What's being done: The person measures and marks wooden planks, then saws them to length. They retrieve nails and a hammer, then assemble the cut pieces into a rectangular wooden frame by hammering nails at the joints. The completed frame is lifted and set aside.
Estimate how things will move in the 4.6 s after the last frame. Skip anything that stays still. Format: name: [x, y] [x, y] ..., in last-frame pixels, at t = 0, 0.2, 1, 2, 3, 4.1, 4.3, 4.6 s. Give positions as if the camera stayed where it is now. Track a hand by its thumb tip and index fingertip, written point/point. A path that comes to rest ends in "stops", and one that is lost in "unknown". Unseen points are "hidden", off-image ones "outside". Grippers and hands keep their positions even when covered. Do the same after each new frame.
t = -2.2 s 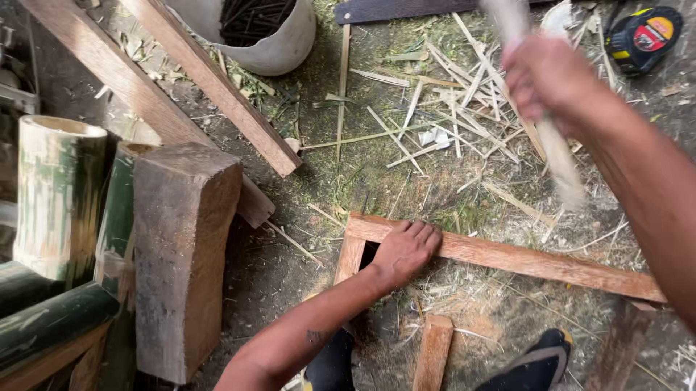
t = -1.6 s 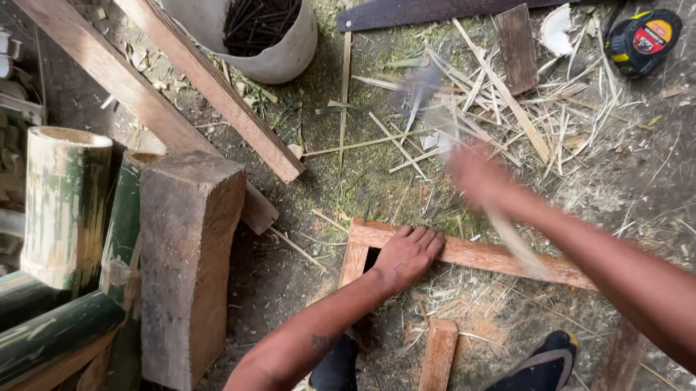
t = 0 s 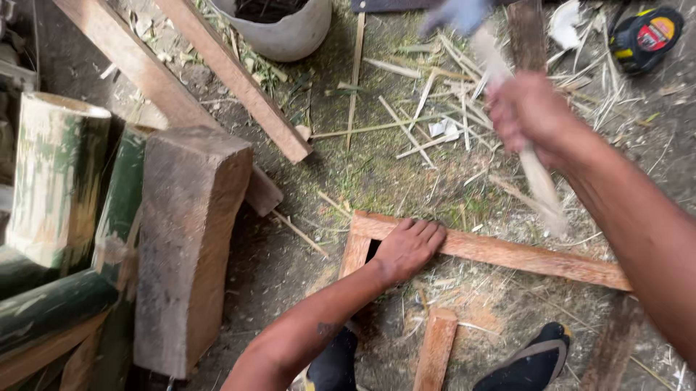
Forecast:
claw hammer with wooden handle: [509, 98] [451, 228] [449, 206] [455, 165] [455, 165] [440, 171] [502, 183] [638, 198]
white plastic nail jug: [274, 22] [274, 22] [274, 22] [332, 99] [321, 104] stops
L-shaped wooden frame: [506, 255] [461, 247] [473, 256] [507, 261] stops
left hand: [422, 247]/[437, 227] [421, 254]/[438, 234] [419, 254]/[435, 236] [321, 170]/[329, 165] [327, 113]/[334, 106] [348, 84]/[342, 79] [347, 142]/[334, 132] [538, 249]/[524, 241]
right hand: [479, 116]/[473, 121] [445, 192]/[435, 195] [439, 192]/[436, 197] [392, 167]/[389, 156] [381, 193]/[377, 185] [456, 191]/[458, 180] [515, 211]/[517, 201] [653, 227]/[657, 203]

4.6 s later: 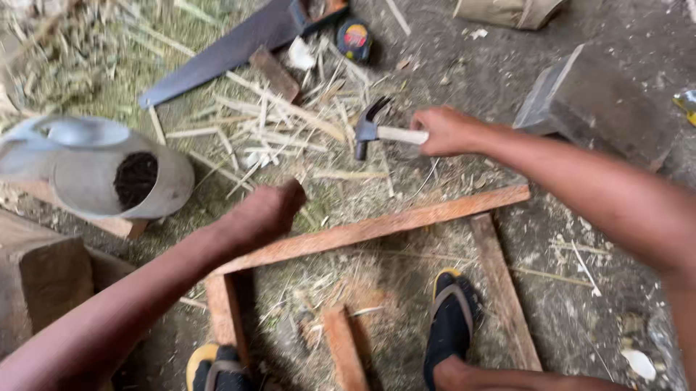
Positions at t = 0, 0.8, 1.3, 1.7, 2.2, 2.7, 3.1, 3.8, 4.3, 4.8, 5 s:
L-shaped wooden frame: [375, 227] [363, 230] [394, 218] [385, 221] stops
dark brown wooden plank: [506, 293] [560, 336] [565, 316] [517, 218] stops
low wooden stool: [598, 109] [598, 109] [598, 109] [598, 109] [585, 122] [554, 58] stops
bunch of nails: [296, 190] hidden hidden [479, 162] [493, 116] [487, 108] [551, 127] [464, 178] [430, 172] [442, 120] [451, 115]
left hand: [302, 202]/[295, 202] [512, 182]/[503, 184] [531, 185]/[522, 181] [503, 156]/[502, 161] [522, 102]/[517, 112] [511, 98]/[509, 107] [564, 106]/[566, 119] [476, 169]/[467, 177] [429, 159]/[433, 161] [445, 120]/[436, 124] [412, 164]/[411, 161]
right hand: [421, 151]/[417, 134] [503, 249]/[510, 239] [512, 231]/[523, 222] [570, 140]/[587, 123] [589, 118]/[589, 73] [559, 109]/[558, 73] [582, 143]/[574, 139] [491, 175]/[484, 173] [452, 168]/[444, 166] [465, 129]/[459, 121] [465, 133]/[462, 120]

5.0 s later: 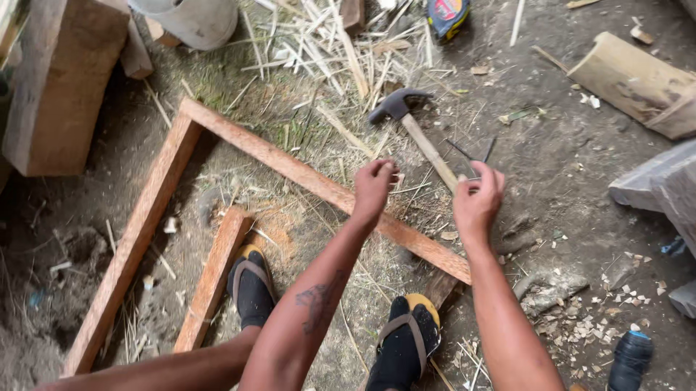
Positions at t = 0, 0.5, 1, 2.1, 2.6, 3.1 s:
L-shaped wooden frame: [321, 187] [323, 191] [313, 188] [193, 156] [212, 169] [212, 169]
rough grey-brown stone: [85, 250] [85, 250] [85, 250] [85, 250] [74, 223] outside
left hand: [390, 161]/[397, 159] [304, 213]/[305, 207] [231, 232]/[225, 231] [93, 297]/[82, 280] [83, 222]/[60, 241] [94, 250]/[58, 238]
right hand: [461, 174]/[469, 160] [361, 202]/[357, 195] [307, 230]/[305, 221] [246, 141]/[225, 110] [177, 211]/[164, 191] [189, 167]/[174, 142]

